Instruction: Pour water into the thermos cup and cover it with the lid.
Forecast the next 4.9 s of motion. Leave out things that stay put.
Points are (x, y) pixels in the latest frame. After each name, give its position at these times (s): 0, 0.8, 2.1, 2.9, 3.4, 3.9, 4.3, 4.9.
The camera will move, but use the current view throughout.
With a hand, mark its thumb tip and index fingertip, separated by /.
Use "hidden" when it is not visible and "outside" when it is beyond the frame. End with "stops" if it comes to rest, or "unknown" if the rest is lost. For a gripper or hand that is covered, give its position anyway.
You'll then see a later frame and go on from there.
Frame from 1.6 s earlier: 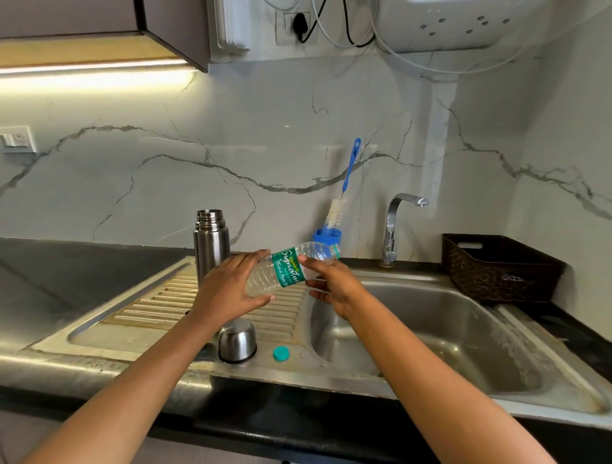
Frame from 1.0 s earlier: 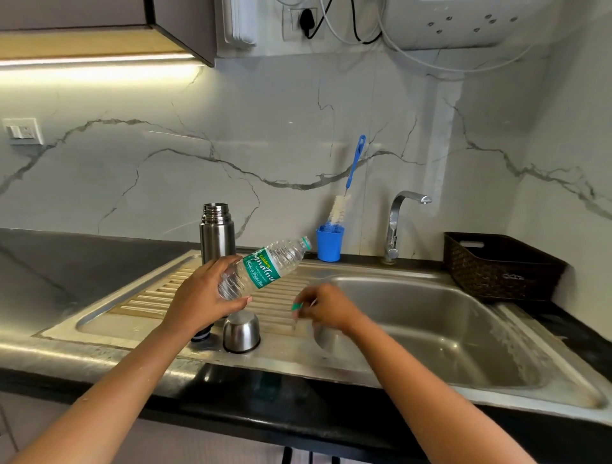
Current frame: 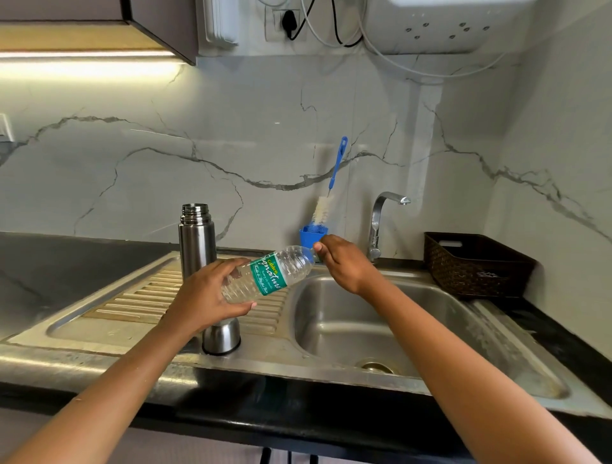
clear plastic water bottle with green label: (269, 275) (268, 254) (233, 238) (228, 237) stops
teal bottle cap: (300, 229) (289, 207) (234, 205) stops
steel thermos body: (197, 253) (197, 253) (197, 253) (197, 253) (197, 260) (236, 250) (266, 280) (248, 285)
black thermos stopper: (181, 335) (181, 335) (181, 335) (181, 321) (292, 273) (318, 256) (319, 251) (294, 213)
left hand: (257, 308)/(245, 256) (200, 256)/(184, 233) (175, 294)/(166, 288) (135, 312)/(129, 298) (219, 260)/(186, 233) (256, 250)/(231, 227) (287, 278)/(262, 250) (274, 287)/(249, 255)
right hand: (312, 243)/(320, 259) (262, 248)/(279, 241) (223, 250)/(245, 237) (164, 341)/(183, 308) (272, 282)/(293, 263) (300, 262)/(320, 244) (305, 250)/(324, 238) (289, 211)/(290, 206)

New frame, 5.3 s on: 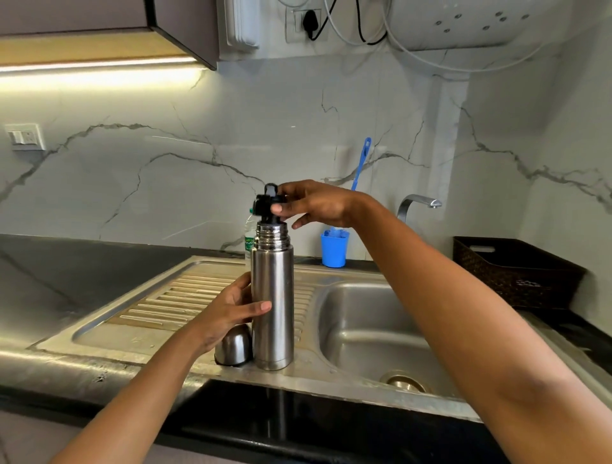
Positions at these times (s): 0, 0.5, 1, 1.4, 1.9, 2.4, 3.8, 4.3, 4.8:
black thermos stopper: (270, 205) (270, 221) (274, 226) (271, 226) stops
left hand: (274, 313)/(272, 275) (275, 314)/(276, 283) (275, 315)/(277, 282) (275, 314)/(277, 282) (274, 315)/(277, 284) (275, 314)/(277, 283) (278, 315)/(275, 282) (288, 312)/(271, 272) (276, 315)/(267, 277)
right hand: (272, 210)/(265, 202) (247, 233)/(287, 217) (258, 225)/(267, 217) (278, 229)/(256, 212) (283, 232)/(264, 216) (273, 225)/(263, 209) (247, 234)/(257, 226) (248, 216)/(272, 215) (274, 237)/(262, 203)

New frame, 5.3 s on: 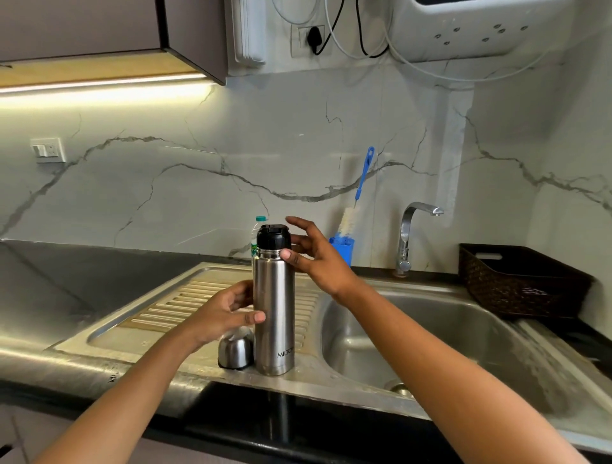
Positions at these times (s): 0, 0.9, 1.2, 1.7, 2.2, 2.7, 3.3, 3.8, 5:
steel thermos cup lid: (235, 349) (267, 213) (274, 237) stops
left hand: (267, 322)/(267, 284) (270, 213)/(270, 193) (275, 247)/(277, 211) (273, 320)/(276, 285) stops
right hand: (279, 253)/(283, 222) (271, 313)/(284, 270) (283, 292)/(288, 262) (286, 242)/(248, 228) (242, 196)/(276, 212) (257, 240)/(284, 229) (284, 240)/(257, 226) (268, 239)/(252, 222) (237, 234)/(270, 222)

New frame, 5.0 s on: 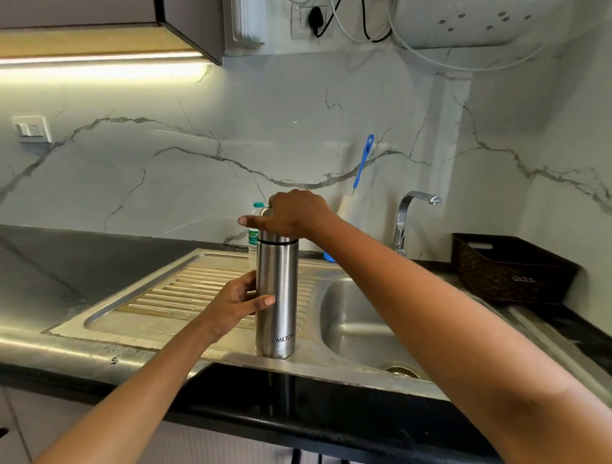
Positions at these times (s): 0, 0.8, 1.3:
steel thermos body: (277, 295) (280, 295) (299, 229)
steel thermos cup lid: (277, 225) (280, 225) (301, 181)
left hand: (278, 302)/(277, 274) (285, 338)/(274, 296) (300, 256)/(294, 235)
right hand: (241, 217)/(273, 207) (273, 244)/(276, 221) (292, 190)/(302, 179)

